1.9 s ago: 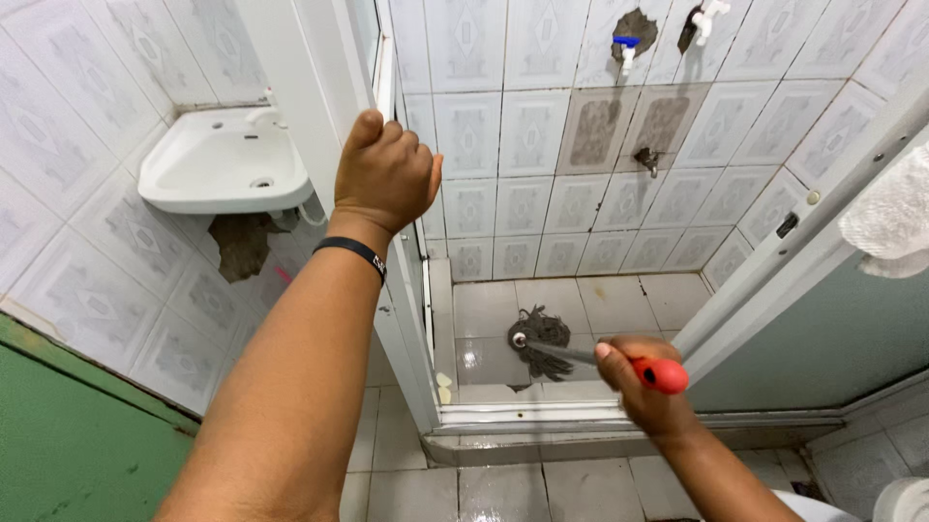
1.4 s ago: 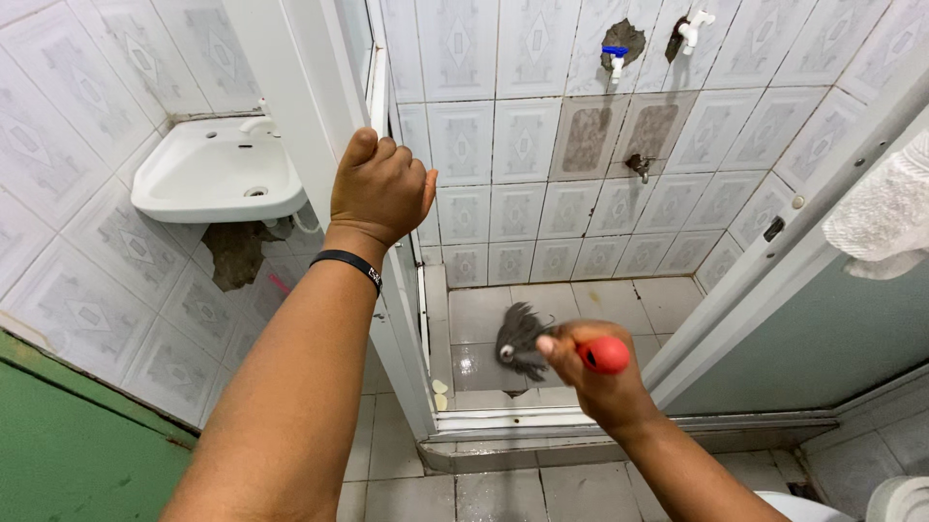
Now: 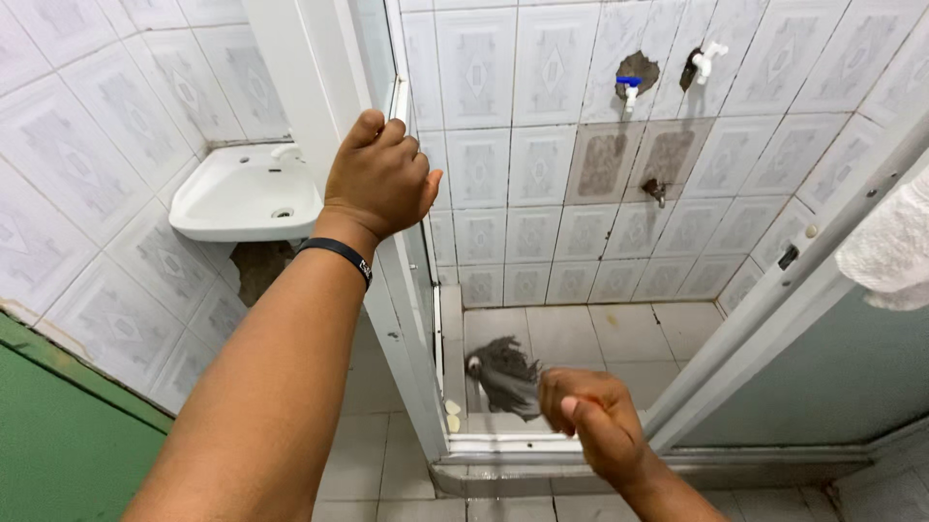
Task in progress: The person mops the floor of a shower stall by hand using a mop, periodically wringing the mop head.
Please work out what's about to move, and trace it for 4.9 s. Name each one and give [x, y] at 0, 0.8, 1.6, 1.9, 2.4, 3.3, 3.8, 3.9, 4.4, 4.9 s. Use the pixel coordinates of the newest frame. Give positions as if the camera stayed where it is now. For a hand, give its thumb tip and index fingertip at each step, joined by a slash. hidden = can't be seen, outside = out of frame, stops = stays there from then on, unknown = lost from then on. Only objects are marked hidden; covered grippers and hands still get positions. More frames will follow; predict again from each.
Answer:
grey string mop with red-tipped handle: [518, 387] [512, 368] [522, 344] [511, 379] [523, 372] [519, 385] [521, 365] [529, 376] [542, 337] [526, 381]
left hand: [434, 168]/[401, 176] [444, 176]/[406, 181] [446, 186]/[407, 195] [446, 186]/[410, 198] [446, 191]/[409, 204] [445, 197]/[409, 209] [448, 205]/[411, 215] [451, 206]/[417, 215] [446, 209]/[412, 220] [449, 210]/[416, 223]
right hand: [570, 404]/[584, 428] [536, 424]/[557, 440] [538, 369]/[558, 389] [469, 423]/[498, 452] [477, 414]/[495, 434] [531, 450]/[571, 448] [542, 410]/[568, 433] [550, 377]/[569, 399] [587, 327]/[592, 350] [564, 394]/[587, 410]

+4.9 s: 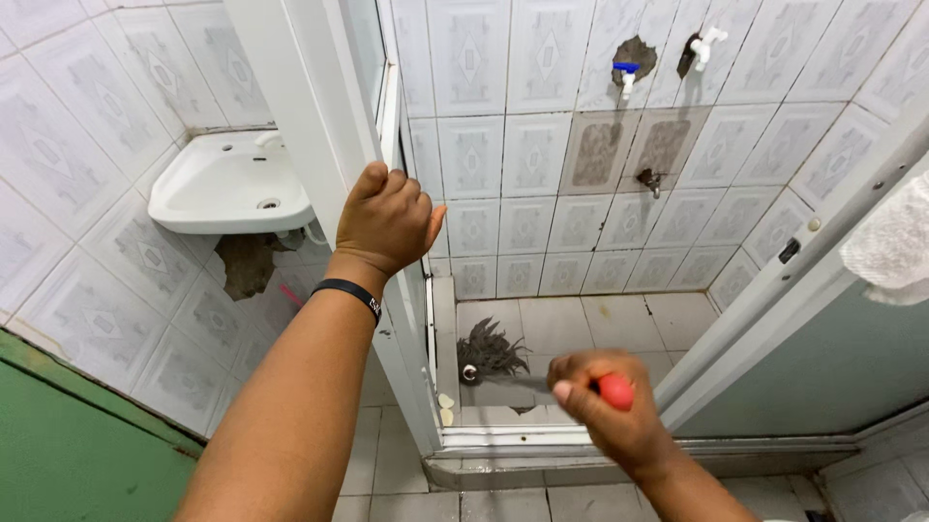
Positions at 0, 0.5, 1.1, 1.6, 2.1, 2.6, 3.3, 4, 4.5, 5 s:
grey string mop with red-tipped handle: [520, 381] [516, 331] [511, 356] [526, 357] [530, 390] [564, 342] [565, 358] [603, 363] [545, 405] [553, 371]
left hand: [440, 205]/[406, 219] [437, 207]/[405, 220] [400, 164]/[378, 179] [412, 131]/[375, 147] [411, 143]/[376, 162] [414, 149]/[378, 168] [423, 157]/[385, 172] [424, 162]/[385, 179] stops
right hand: [559, 395]/[582, 410] [546, 347]/[564, 367] [522, 404]/[537, 413] [507, 410]/[530, 421] [498, 445]/[525, 465] [570, 368]/[582, 385] [516, 400]/[530, 412] [559, 431]/[578, 438] [438, 473]/[475, 487] [510, 449]/[533, 455]

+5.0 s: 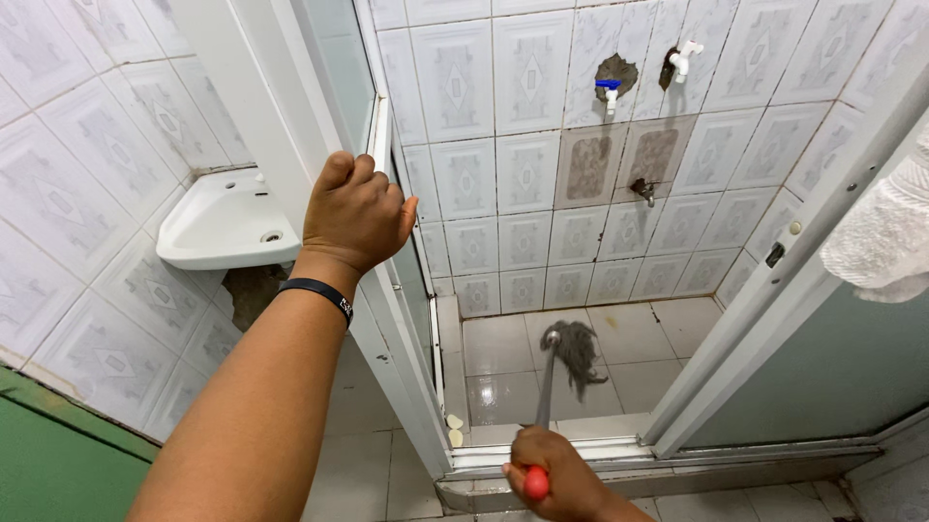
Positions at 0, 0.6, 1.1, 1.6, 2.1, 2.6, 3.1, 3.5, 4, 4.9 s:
grey string mop with red-tipped handle: [546, 389] [540, 415] [538, 381] [536, 370] [549, 391] [587, 390] [555, 360] [524, 362] [508, 383] [503, 376]
left hand: [412, 195]/[374, 213] [416, 206]/[372, 222] [417, 211]/[376, 222] [417, 210]/[376, 221] [417, 219]/[397, 232] [607, 356]/[605, 340] [587, 424]/[594, 388] [537, 401]/[534, 400] [555, 407]/[561, 412] [567, 427]/[557, 429]
right hand: [506, 468]/[529, 474] [445, 490]/[478, 491] [486, 438]/[515, 447] [456, 446]/[494, 436] [551, 369]/[589, 397] [561, 334]/[580, 358] [562, 415]/[587, 437] [509, 452]/[556, 452] [557, 455]/[606, 462] [524, 426]/[560, 447]

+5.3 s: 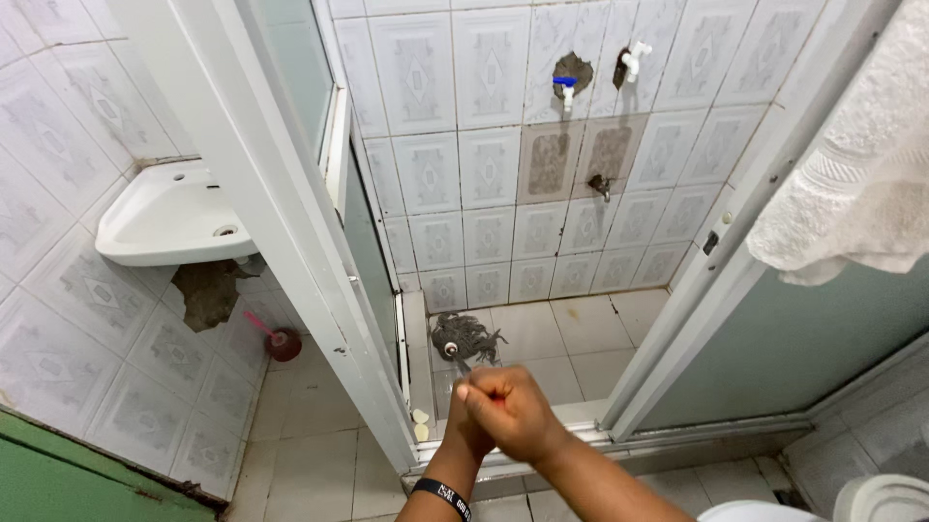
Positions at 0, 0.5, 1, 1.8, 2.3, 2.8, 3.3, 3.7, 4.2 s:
grey string mop with red-tipped handle: [460, 364] [463, 360] [457, 364] [502, 360] [497, 367] [493, 361] [489, 356] [484, 368] [494, 366]
left hand: [510, 393]/[502, 400] [554, 362]/[551, 357] [505, 402]/[497, 409] [519, 395]/[515, 392] [521, 425]/[515, 424] [535, 403]/[526, 406] [568, 369]/[556, 374] [557, 406]/[548, 409] [599, 395]/[583, 390]
right hand: [462, 390]/[498, 408] [519, 323]/[548, 360] [446, 412]/[478, 425] [450, 400]/[480, 413] [451, 432]/[494, 427] [486, 414]/[522, 423] [518, 369]/[553, 389] [519, 420]/[552, 436] [576, 389]/[615, 401]

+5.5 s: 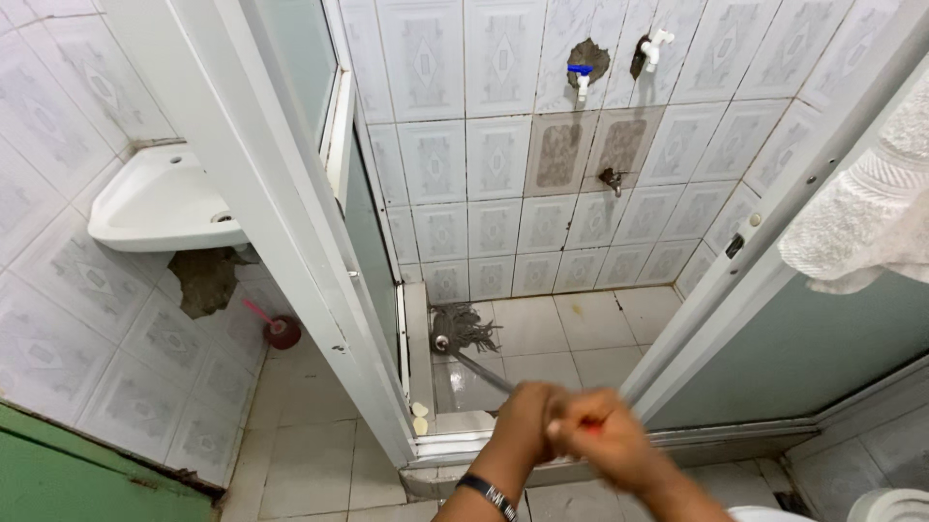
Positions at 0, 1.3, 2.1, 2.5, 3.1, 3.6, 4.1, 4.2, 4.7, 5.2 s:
grey string mop with red-tipped handle: [480, 371] [466, 358] [462, 356] [463, 370] [460, 414] [452, 374] [462, 370] [459, 370] [470, 369] [460, 362]
left hand: [572, 427]/[562, 414] [542, 403]/[519, 410] [526, 406]/[513, 415] [547, 374]/[540, 380] [564, 379]/[556, 394] [526, 411]/[509, 413] [551, 387]/[533, 395] [550, 387]/[533, 396] [550, 410]/[534, 411] [526, 384]/[521, 394]
right hand: [555, 426]/[581, 442] [513, 424]/[530, 441] [497, 427]/[514, 448] [514, 359]/[538, 400] [548, 334]/[580, 390] [507, 412]/[529, 452] [504, 385]/[532, 423] [507, 391]/[535, 425] [514, 415]/[535, 446] [492, 412]/[516, 427]

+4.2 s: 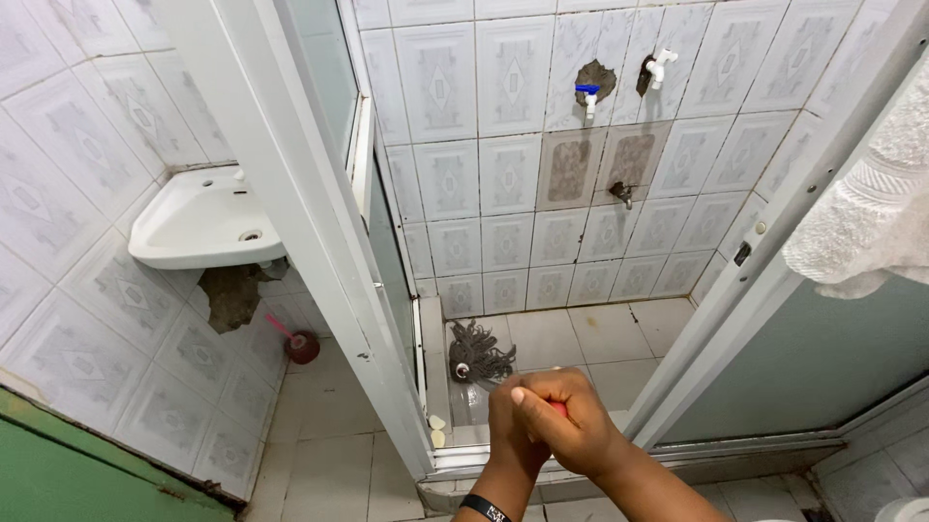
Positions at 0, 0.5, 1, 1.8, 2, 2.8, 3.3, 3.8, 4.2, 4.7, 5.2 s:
grey string mop with red-tipped handle: [478, 378] [488, 379] [478, 373] [484, 378] [521, 369] [458, 359] [453, 372] [469, 408] [478, 374] [508, 370] [507, 394]
left hand: [563, 395]/[548, 404] [565, 418]/[550, 420] [541, 396]/[537, 405] [508, 429]/[503, 401] [453, 299]/[451, 299] [379, 173]/[345, 184] [389, 187]/[342, 195] [388, 191]/[344, 199] [390, 190]/[346, 199] [395, 191]/[349, 199] [396, 190]/[355, 192]
right hand: [522, 395]/[549, 427] [530, 421]/[551, 451] [509, 418]/[532, 433] [527, 427]/[541, 442] [567, 376]/[566, 399] [470, 383]/[491, 408] [457, 386]/[480, 399] [435, 479]/[457, 491] [433, 421]/[455, 435] [462, 427]/[480, 434] [447, 445]/[471, 460]

